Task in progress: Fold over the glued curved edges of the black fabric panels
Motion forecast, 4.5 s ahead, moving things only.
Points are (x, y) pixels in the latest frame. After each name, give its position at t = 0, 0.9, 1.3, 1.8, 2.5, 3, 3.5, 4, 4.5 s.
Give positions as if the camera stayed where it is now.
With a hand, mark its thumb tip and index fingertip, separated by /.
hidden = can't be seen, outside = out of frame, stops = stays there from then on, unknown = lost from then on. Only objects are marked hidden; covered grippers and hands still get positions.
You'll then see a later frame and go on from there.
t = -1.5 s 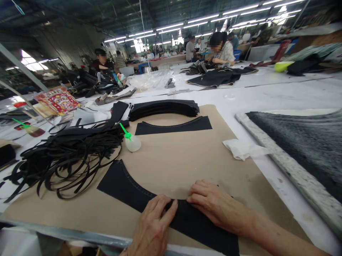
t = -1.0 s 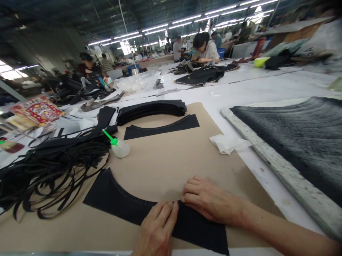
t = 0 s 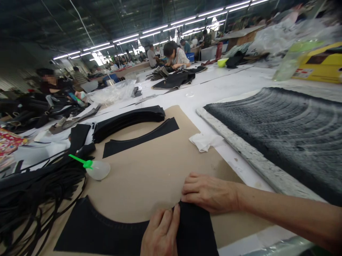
black curved fabric panel: (140, 238) (140, 235) (141, 232) (141, 230) (138, 233) (134, 235) stops
left hand: (170, 223)/(178, 205) (173, 222)/(186, 199) (173, 217)/(186, 199) (181, 211)/(192, 191) (180, 214)/(190, 202) (182, 215)/(190, 204) (184, 215)/(190, 204) stops
right hand: (191, 204)/(185, 206) (196, 198)/(188, 199) (202, 191)/(192, 193) (207, 192)/(200, 190) (200, 194)/(198, 193) (198, 190)/(197, 195) (196, 188)/(196, 193) (200, 187)/(197, 189) (195, 185)/(193, 181)

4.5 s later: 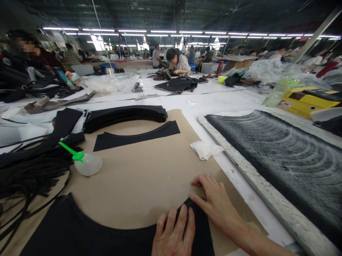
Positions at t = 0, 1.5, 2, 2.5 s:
black curved fabric panel: (128, 242) (119, 247) (80, 226) (137, 135)
left hand: (185, 224)/(191, 211) (102, 252)/(100, 218) (64, 235)/(79, 224) (72, 129)/(87, 127)

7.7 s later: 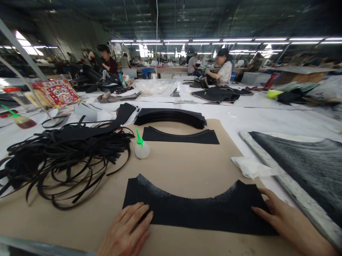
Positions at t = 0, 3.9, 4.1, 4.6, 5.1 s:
black curved fabric panel: (197, 213) (208, 214) (208, 214) (211, 213) (208, 213)
thin black fabric strip: hidden (202, 230) (204, 214) (204, 205) (200, 204)
left hand: (144, 227)/(153, 214) (185, 221)/(186, 227) (189, 209)/(191, 213) (191, 202)/(192, 206) (188, 201)/(188, 206)
right hand: (256, 203)/(256, 189) (221, 233)/(225, 247) (218, 215)/(224, 227) (219, 205)/(222, 215) (216, 204)/(217, 213)

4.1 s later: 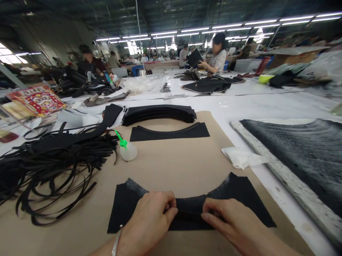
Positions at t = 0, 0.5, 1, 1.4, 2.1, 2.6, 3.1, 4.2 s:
black curved fabric panel: (190, 219) (193, 215) (189, 214) (185, 214) (183, 214) (182, 214) (184, 213) (196, 209)
thin black fabric strip: (189, 214) (190, 203) (186, 203) (183, 203) stops
left hand: (173, 211)/(175, 215) (176, 203)/(178, 207) (173, 201)/(174, 207) (168, 201)/(170, 207) (167, 201)/(170, 207) (167, 202)/(171, 207) (165, 203)/(168, 201) (185, 211)/(196, 204)
right hand: (204, 213)/(211, 226) (206, 202)/(209, 212) (203, 201)/(204, 211) (198, 200)/(200, 210) (196, 200)/(198, 210) (196, 199)/(197, 208) (195, 201)/(197, 202) (222, 194)/(224, 195)

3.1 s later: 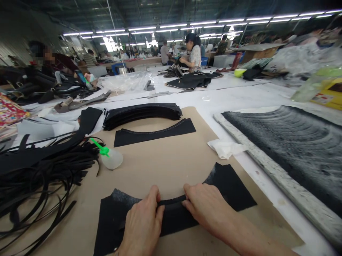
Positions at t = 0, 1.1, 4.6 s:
black curved fabric panel: (175, 215) (187, 209) (171, 216)
left hand: (157, 207)/(160, 204) (177, 212)/(188, 202) (131, 206)/(135, 202)
right hand: (186, 199)/(188, 199) (211, 187)/(213, 188) unknown

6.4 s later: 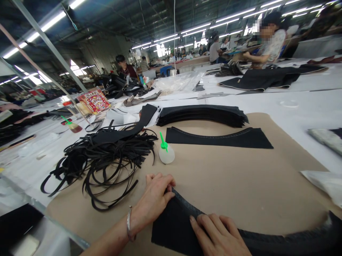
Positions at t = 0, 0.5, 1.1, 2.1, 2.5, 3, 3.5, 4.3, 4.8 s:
black curved fabric panel: (251, 244) (249, 242) (246, 242) (245, 235) (244, 236) (241, 236) (238, 235) (238, 237) (236, 235)
thin black fabric strip: (248, 237) (246, 236) (245, 236) (246, 226) (245, 227) (242, 227) (239, 226) (239, 228) (237, 226)
left hand: (170, 192)/(175, 190) (168, 192)/(173, 192) (159, 201)/(174, 197) (175, 187)/(179, 187) (175, 186)/(181, 189) (174, 185)/(180, 187) (162, 194)/(174, 192) (169, 184)/(174, 184) (169, 184)/(174, 187)

